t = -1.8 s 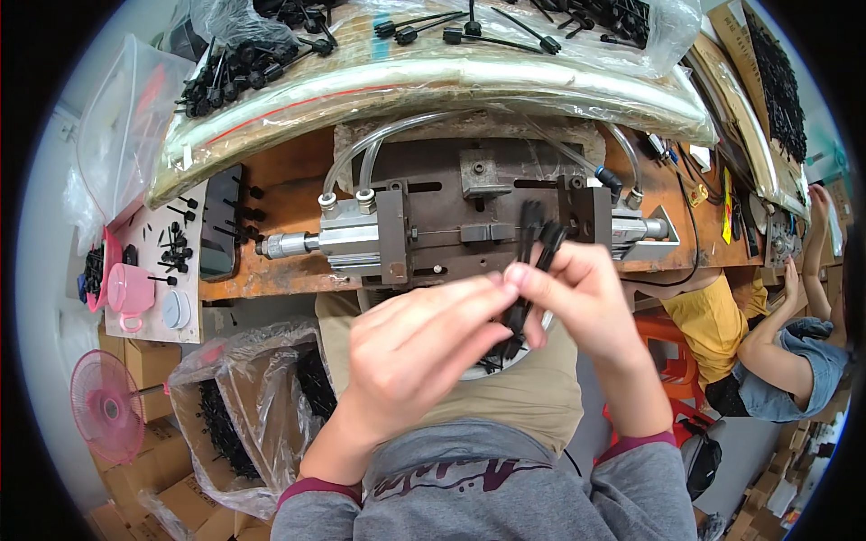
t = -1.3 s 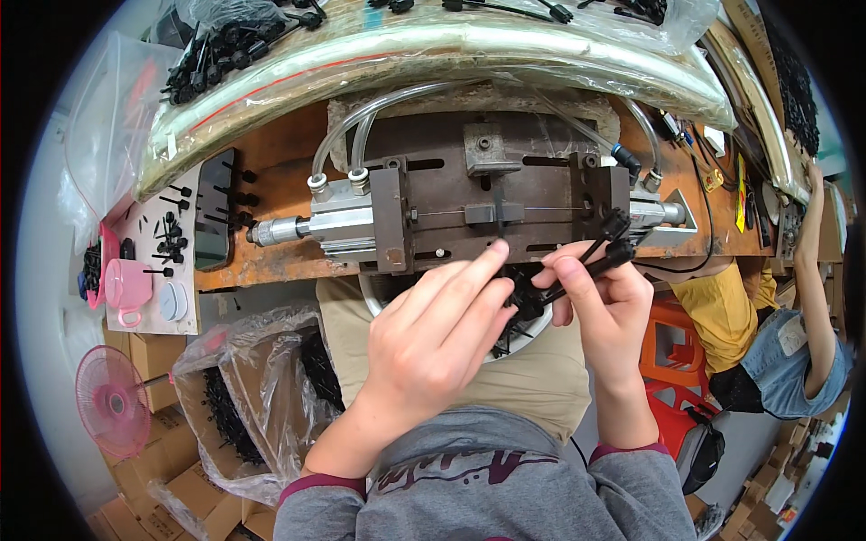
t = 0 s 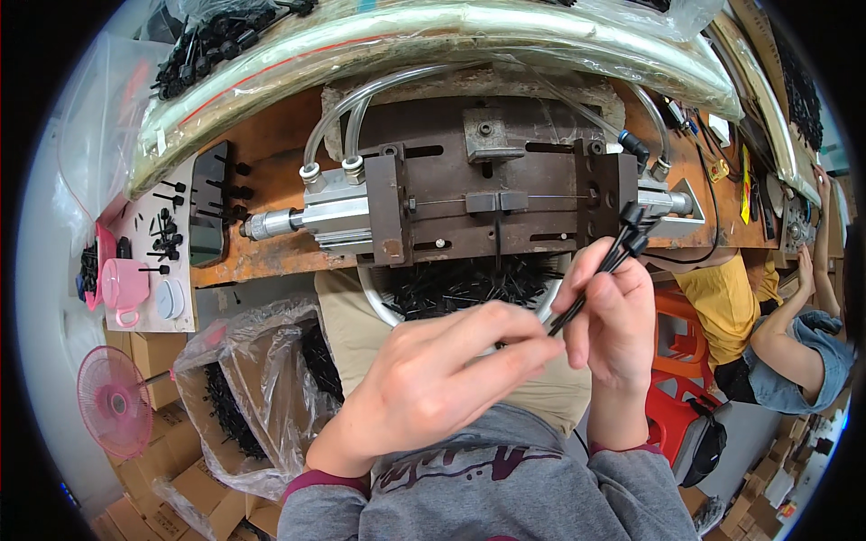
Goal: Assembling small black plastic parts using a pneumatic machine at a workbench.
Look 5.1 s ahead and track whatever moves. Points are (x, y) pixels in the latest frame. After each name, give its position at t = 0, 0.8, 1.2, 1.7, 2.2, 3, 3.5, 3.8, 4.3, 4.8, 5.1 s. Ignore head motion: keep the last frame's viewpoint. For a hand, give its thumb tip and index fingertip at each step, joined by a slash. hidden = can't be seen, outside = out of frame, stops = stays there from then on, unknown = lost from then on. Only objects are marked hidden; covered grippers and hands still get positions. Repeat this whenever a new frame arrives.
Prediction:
first bunch of black mascara wands: (605, 268) (675, 286) (623, 324) (631, 322) (622, 277) (497, 205) (499, 199) (491, 215) hidden hidden hidden
black mascara wand: outside outside outside outside outside outside outside outside outside (504, 317) (542, 282)
left hand: (529, 379)/(550, 346) (500, 271)/(497, 252) (524, 303)/(522, 258) (508, 310)/(511, 276) (504, 278)/(502, 251) (502, 378)/(493, 340) (511, 389)/(506, 353) (502, 387)/(496, 360) (477, 369)/(477, 328) (486, 382)/(487, 347) (497, 410)/(505, 376)
right hand: (590, 279)/(581, 278) (634, 281)/(648, 245) (602, 274)/(615, 248) (589, 278)/(613, 247) (555, 332)/(625, 268) (504, 281)/(509, 262) (505, 280)/(506, 260) (574, 25)/(585, 4) (537, 23)/(538, 20) (543, 256)/(524, 247) (576, 211)/(551, 226)

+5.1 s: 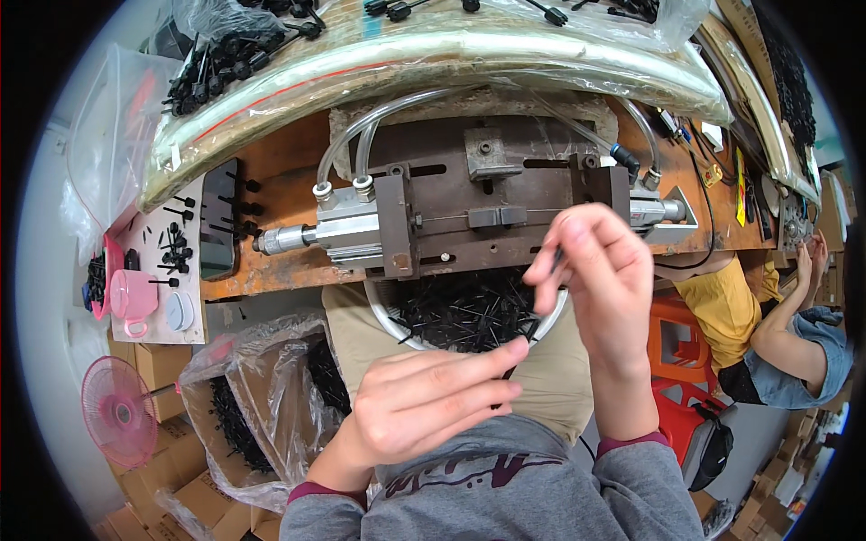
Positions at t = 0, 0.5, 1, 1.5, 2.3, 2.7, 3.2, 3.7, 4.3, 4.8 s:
black mascara wand: (541, 291) (529, 315) (525, 324) (524, 316) (498, 214) (502, 211) hidden hidden hidden hidden
second bunch of black mascara wands: (406, 7) (406, 7) (406, 7) (406, 7) (406, 7) (406, 7) outside outside (457, 261) (481, 272)
left hand: (502, 414)/(509, 381) (503, 401)/(508, 371) (502, 404)/(503, 373) (504, 395)/(509, 364) (504, 291)/(503, 263) (503, 286)/(504, 265) (524, 352)/(528, 331) (519, 382)/(524, 363) (407, 263)/(484, 237) (461, 281)/(490, 271)
right hand: (571, 223)/(548, 238) (563, 256)/(531, 270) (550, 282)/(522, 284) (530, 289)/(512, 296) (550, 297)/(550, 282) (545, 9)/outside outside (411, 22)/(422, 6) (470, 332)/(459, 285) (497, 347)/(491, 302)

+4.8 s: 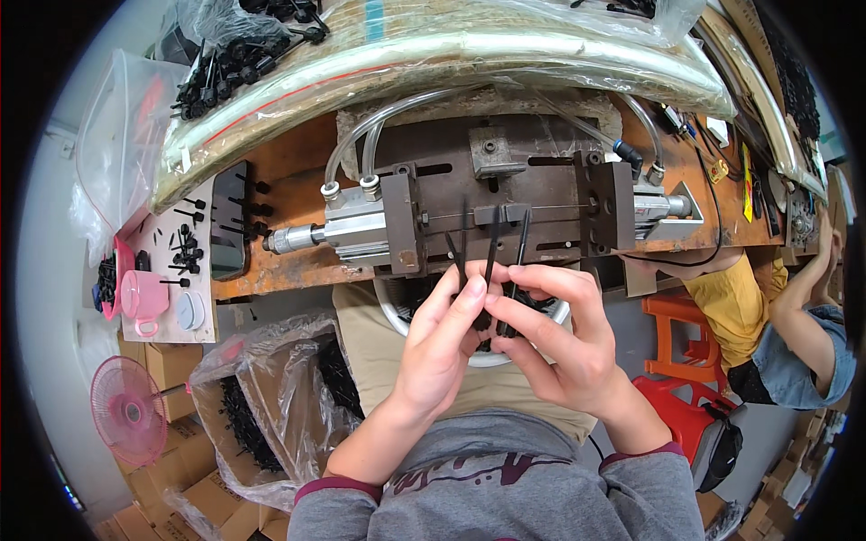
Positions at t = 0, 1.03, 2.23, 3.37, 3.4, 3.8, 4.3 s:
second bunch of black mascara wands: (484, 268) (436, 277) (441, 276) (450, 301) (449, 303) (484, 271) (473, 262)
left hand: (466, 277)/(496, 268) (421, 293)/(453, 327) (437, 291)/(456, 324) (483, 333)/(487, 279) (492, 339)/(483, 272) (469, 333)/(476, 257) (478, 335)/(476, 299)
right hand: (503, 343)/(496, 298) (525, 297)/(512, 259) (516, 300)/(521, 276) (518, 319)/(520, 292) (526, 307)/(530, 281) (522, 295)/(516, 264) (520, 295)/(515, 274)

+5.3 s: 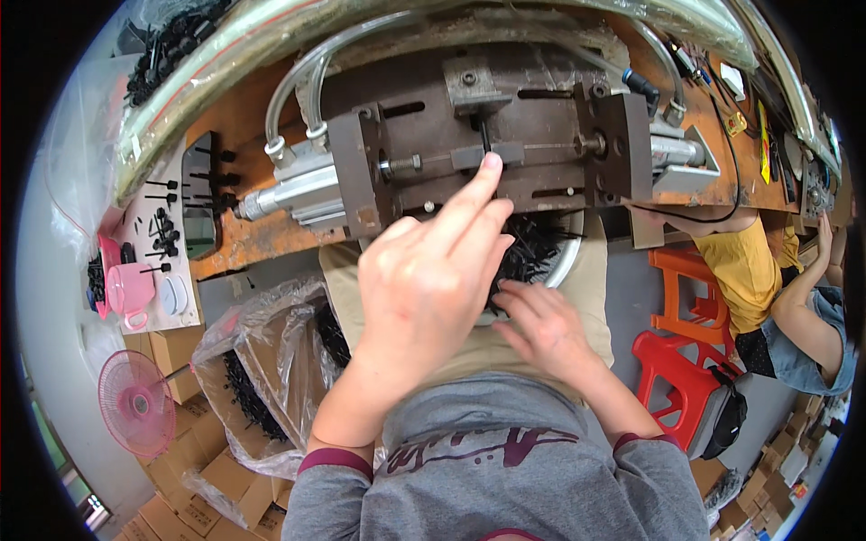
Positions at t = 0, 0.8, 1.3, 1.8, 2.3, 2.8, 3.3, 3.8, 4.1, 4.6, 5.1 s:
white round basket of black parts: (487, 257) (472, 263) (471, 264) (470, 251) (472, 251) (475, 254) stops
left hand: (497, 240)/(500, 209) (375, 254)/(354, 239) (381, 255)/(348, 223) (384, 255)/(349, 226) (385, 250)/(357, 228) (393, 261)/(365, 238) (398, 256)/(363, 231) (397, 240)/(385, 220) (405, 240)/(394, 217) (409, 237)/(394, 215) (403, 236)/(386, 217)
right hand: (505, 325)/(503, 298) (523, 308)/(517, 278) (505, 272)/(462, 243) (483, 236)/(456, 194) (489, 286)/(468, 215) (455, 380)/(434, 366) (283, 50)/(296, 30) unknown

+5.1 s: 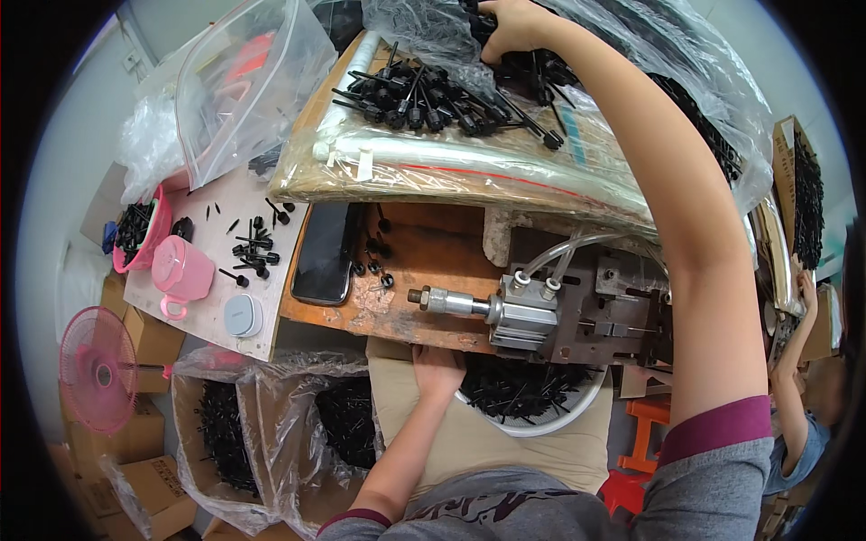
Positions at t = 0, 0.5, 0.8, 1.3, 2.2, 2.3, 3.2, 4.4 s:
large handful of black mascara wands: (514, 51) (610, 96) (652, 126) (664, 151) (664, 151) (664, 151) (664, 151) hidden
third bunch of black mascara wands: hidden hidden hidden hidden (693, 155) (698, 151) (658, 361) (593, 410)
left hand: (457, 351)/(448, 329) (447, 349)/(438, 327) (443, 357)/(428, 325) (439, 366)/(419, 331) (441, 366)/(419, 328) (441, 366)/(420, 328) (471, 422)/(479, 403) (595, 414)/(598, 429)
right hand: (488, 66)/(480, 14) (596, 101)/(570, 37) (638, 140)/(616, 74) (676, 141)/(677, 88) (681, 168)/(689, 155) (690, 159)/(693, 148) (687, 339)/(681, 324) (626, 381)/(610, 377)

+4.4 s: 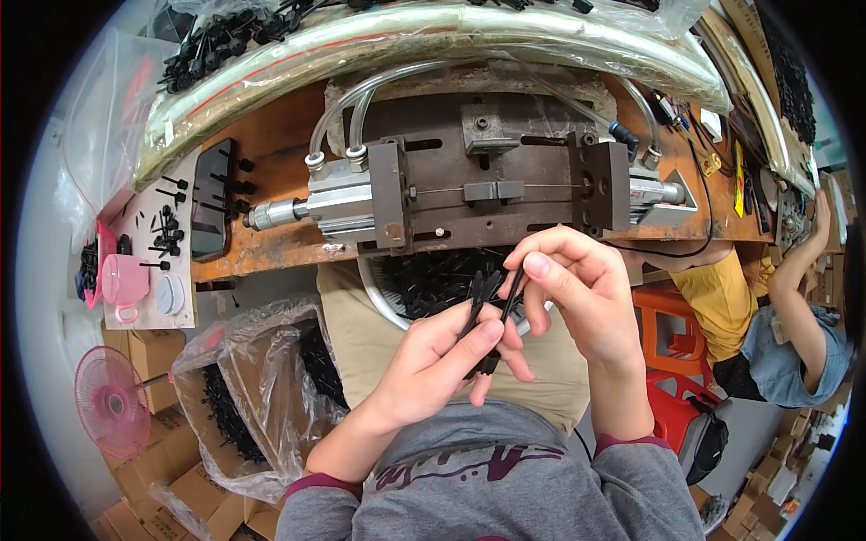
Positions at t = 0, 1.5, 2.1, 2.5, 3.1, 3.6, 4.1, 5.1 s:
third bunch of black mascara wands: (490, 308) (444, 297) (440, 277) (407, 265) (433, 277) (437, 277) (414, 298) (421, 299)
black mascara wand: hidden hidden (477, 296) (484, 327) (495, 338) (496, 318) (499, 197) (498, 193)
left hand: (493, 314)/(511, 334) (465, 293)/(499, 276) (438, 280)/(475, 278) (425, 279)/(459, 264) (451, 286)/(476, 287) (446, 280)/(475, 278) (350, 275)/(442, 317) (344, 282)/(452, 301)
right hand: (530, 260)/(509, 259) (492, 357)/(479, 335) (488, 358)/(490, 328) (497, 395)/(503, 359) (504, 400)/(509, 368) (501, 379)/(510, 347) (512, 265)/(510, 247) (518, 263)/(517, 249)

